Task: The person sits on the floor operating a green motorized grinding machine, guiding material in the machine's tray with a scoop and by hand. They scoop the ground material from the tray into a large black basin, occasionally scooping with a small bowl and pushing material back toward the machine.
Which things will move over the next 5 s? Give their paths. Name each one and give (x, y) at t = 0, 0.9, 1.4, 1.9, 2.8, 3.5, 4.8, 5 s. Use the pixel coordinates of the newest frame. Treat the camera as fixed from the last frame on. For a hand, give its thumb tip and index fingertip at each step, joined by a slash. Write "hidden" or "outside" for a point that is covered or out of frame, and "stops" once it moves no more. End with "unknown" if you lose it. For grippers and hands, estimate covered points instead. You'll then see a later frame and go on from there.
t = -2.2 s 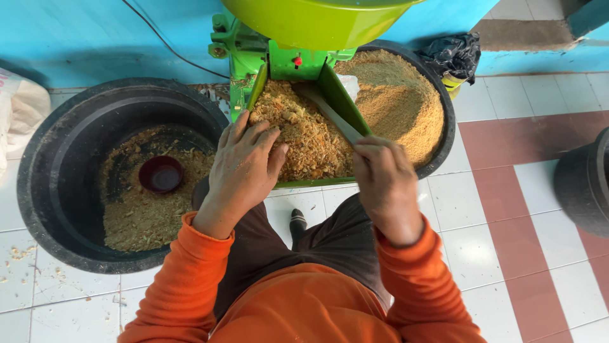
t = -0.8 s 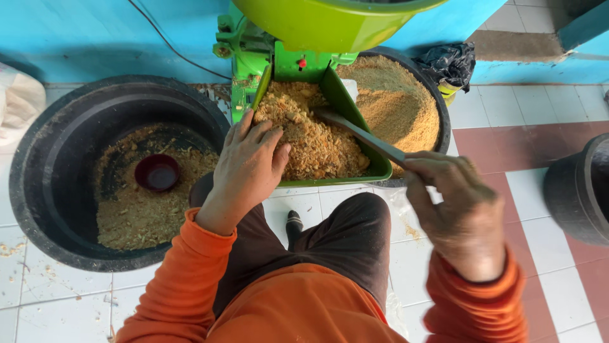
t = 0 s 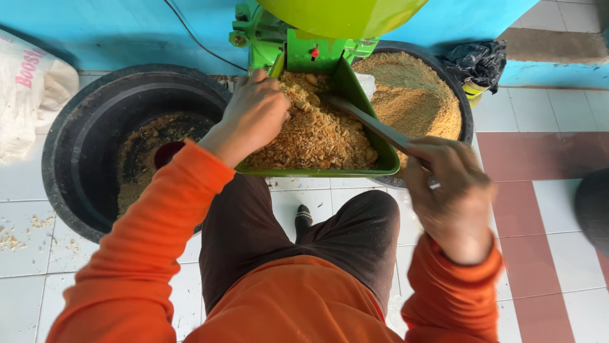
long wooden spatula: (379, 128) (399, 143) (361, 115) (399, 123) (399, 144) (417, 162) (367, 123) (354, 114)
heap of coarse orange-brown crumbs: (309, 131) (317, 132) (309, 128) (311, 124) (312, 116) (307, 117) (309, 126) (303, 126)
left hand: (282, 115)/(277, 115) (298, 103)/(295, 100) (227, 115)/(225, 107) (161, 299)/(158, 299) (327, 153)/(325, 156) (332, 157)/(330, 156) (149, 277)/(145, 284) (162, 302)/(159, 301)
right hand: (415, 160)/(416, 153) (430, 176)/(436, 171) (377, 152)/(380, 146) (442, 151)/(452, 147) (436, 187)/(452, 182) (458, 199)/(481, 195) (389, 153)/(393, 144) (376, 149)/(379, 140)

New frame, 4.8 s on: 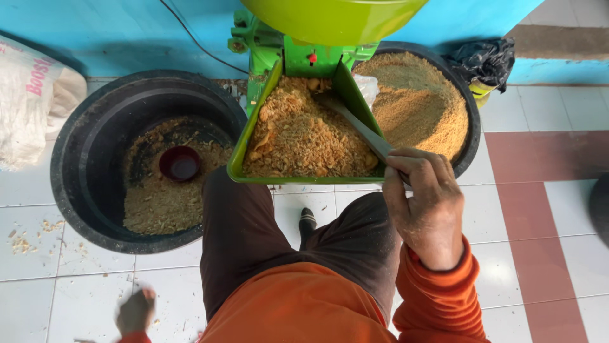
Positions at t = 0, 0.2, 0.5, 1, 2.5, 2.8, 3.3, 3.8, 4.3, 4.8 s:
long wooden spatula: (363, 131) (350, 122) (339, 112) (396, 144) (362, 134) (341, 114) (414, 146) (346, 123) (343, 116) (386, 130)
left hand: (153, 282)/(150, 288) (167, 306)/(163, 305) (161, 269)/(150, 252) (190, 141)/(191, 128) (287, 134)/(284, 117) (287, 133)/(284, 116) (293, 140)/(289, 120) (293, 141)/(288, 120) (293, 141)/(288, 121) (295, 141)/(291, 124)
right hand: (386, 162)/(390, 153) (373, 158)/(375, 149) (353, 144)/(356, 137) (462, 172)/(469, 166) (391, 176)/(392, 168) (350, 147)/(353, 138) (473, 181)/(476, 170) (377, 160)/(375, 153) (355, 147)/(358, 137) (427, 159)/(432, 151)

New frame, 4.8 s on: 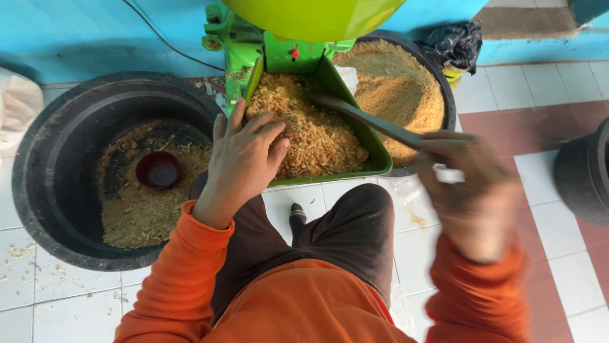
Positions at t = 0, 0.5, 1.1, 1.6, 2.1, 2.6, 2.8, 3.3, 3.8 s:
long wooden spatula: (381, 125) (436, 158) (390, 129) (359, 121) (365, 112) (349, 113) (363, 133) (353, 119) (352, 129)
left hand: (285, 141)/(280, 124) (292, 136)/(287, 138) (261, 143)/(263, 129) (258, 147)/(252, 142) (256, 131)/(256, 127) (270, 99)/(262, 98) (290, 77)/(287, 77) (285, 125)/(278, 106) (274, 129)/(265, 108)
right hand: (423, 151)/(429, 144) (484, 183)/(506, 175) (434, 149)/(455, 147) (378, 140)/(394, 139) (395, 142)/(412, 141) (362, 135)/(373, 130) (393, 172)/(406, 172) (372, 158)/(383, 154) (371, 165)/(383, 164)

